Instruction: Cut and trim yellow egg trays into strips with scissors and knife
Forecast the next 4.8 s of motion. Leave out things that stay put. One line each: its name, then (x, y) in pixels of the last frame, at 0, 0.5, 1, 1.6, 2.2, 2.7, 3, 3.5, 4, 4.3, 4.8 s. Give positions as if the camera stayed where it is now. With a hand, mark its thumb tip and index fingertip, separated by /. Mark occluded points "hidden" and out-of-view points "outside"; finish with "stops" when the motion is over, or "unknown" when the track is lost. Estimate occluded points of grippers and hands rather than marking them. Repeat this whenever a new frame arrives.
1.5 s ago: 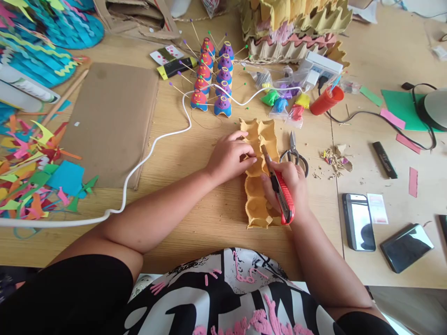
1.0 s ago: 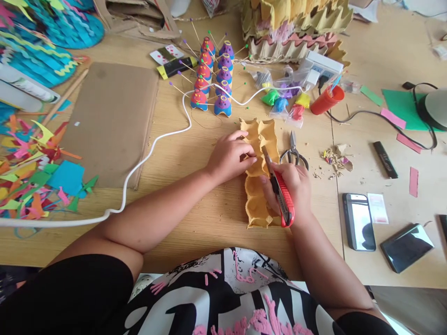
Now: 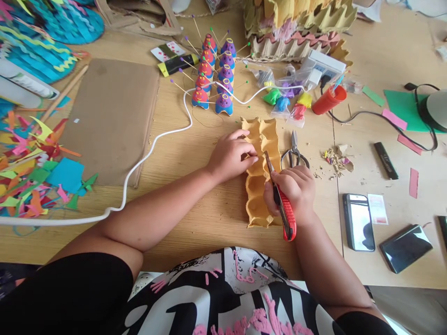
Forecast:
red utility knife: (283, 202) (287, 207) (289, 211) (288, 202) (289, 201) (284, 199) (286, 201) (284, 201) (284, 202) (287, 207) (289, 212)

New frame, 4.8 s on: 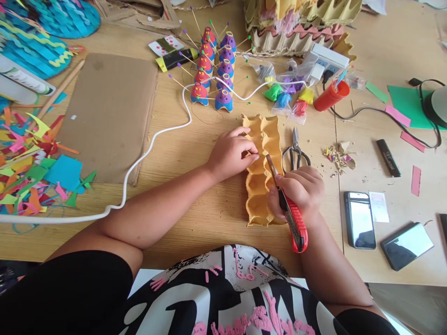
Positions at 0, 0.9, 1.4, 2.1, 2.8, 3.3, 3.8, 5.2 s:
red utility knife: (291, 210) (288, 206) (287, 197) (284, 199) (278, 188) (283, 193) (279, 190) (285, 198)
right hand: (273, 186)/(276, 188) (270, 184)/(273, 183) (270, 178)/(273, 174) (268, 178)/(270, 176) (269, 173)/(269, 171) (267, 173)/(271, 172) (269, 174)/(268, 171) (268, 179)/(271, 175)

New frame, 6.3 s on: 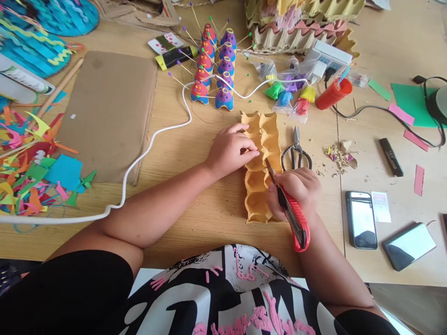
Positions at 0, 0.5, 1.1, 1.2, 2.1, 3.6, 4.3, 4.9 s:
red utility knife: (291, 210) (289, 197) (288, 197) (285, 193) (293, 203) (290, 201) (292, 204) (297, 209)
right hand: (271, 185)/(276, 186) (271, 177)/(274, 174) (269, 176)/(273, 175) (269, 177)/(273, 175) (273, 181)/(277, 182) (271, 178)/(275, 179) (272, 181)/(275, 181) (273, 183)/(278, 184)

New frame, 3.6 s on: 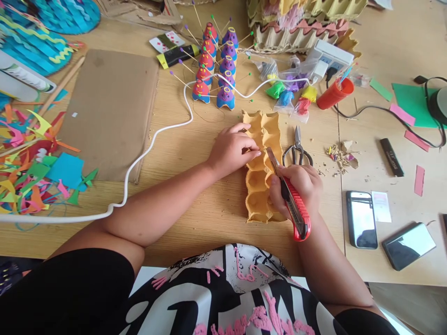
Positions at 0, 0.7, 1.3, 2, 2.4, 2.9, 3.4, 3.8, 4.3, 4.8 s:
red utility knife: (292, 200) (294, 204) (298, 208) (291, 195) (291, 196) (294, 201) (293, 201) (293, 204) (297, 207) (290, 196)

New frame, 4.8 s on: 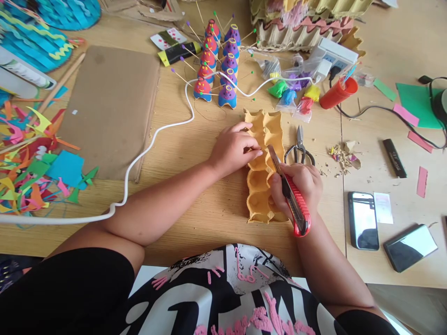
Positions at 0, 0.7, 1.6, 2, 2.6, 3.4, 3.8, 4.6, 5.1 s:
red utility knife: (293, 196) (288, 194) (284, 185) (284, 186) (283, 185) (285, 185) (286, 192) (286, 186) (287, 188)
right hand: (274, 176)/(278, 173) (272, 176)/(277, 173) (268, 170)/(275, 166) (269, 172)/(274, 168) (267, 173)/(274, 168) (267, 171)/(275, 167) (268, 175)/(275, 170) (268, 172)/(275, 167) (271, 175)/(272, 167)

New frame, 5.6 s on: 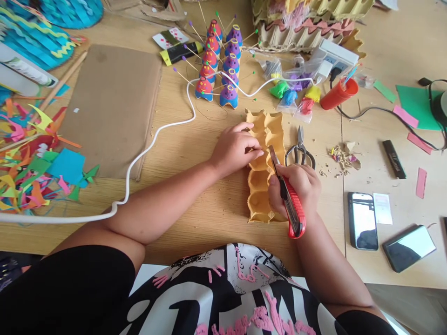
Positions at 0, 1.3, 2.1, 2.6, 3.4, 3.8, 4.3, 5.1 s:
red utility knife: (289, 198) (289, 196) (284, 188) (287, 192) (282, 184) (282, 186) (283, 186) (285, 191)

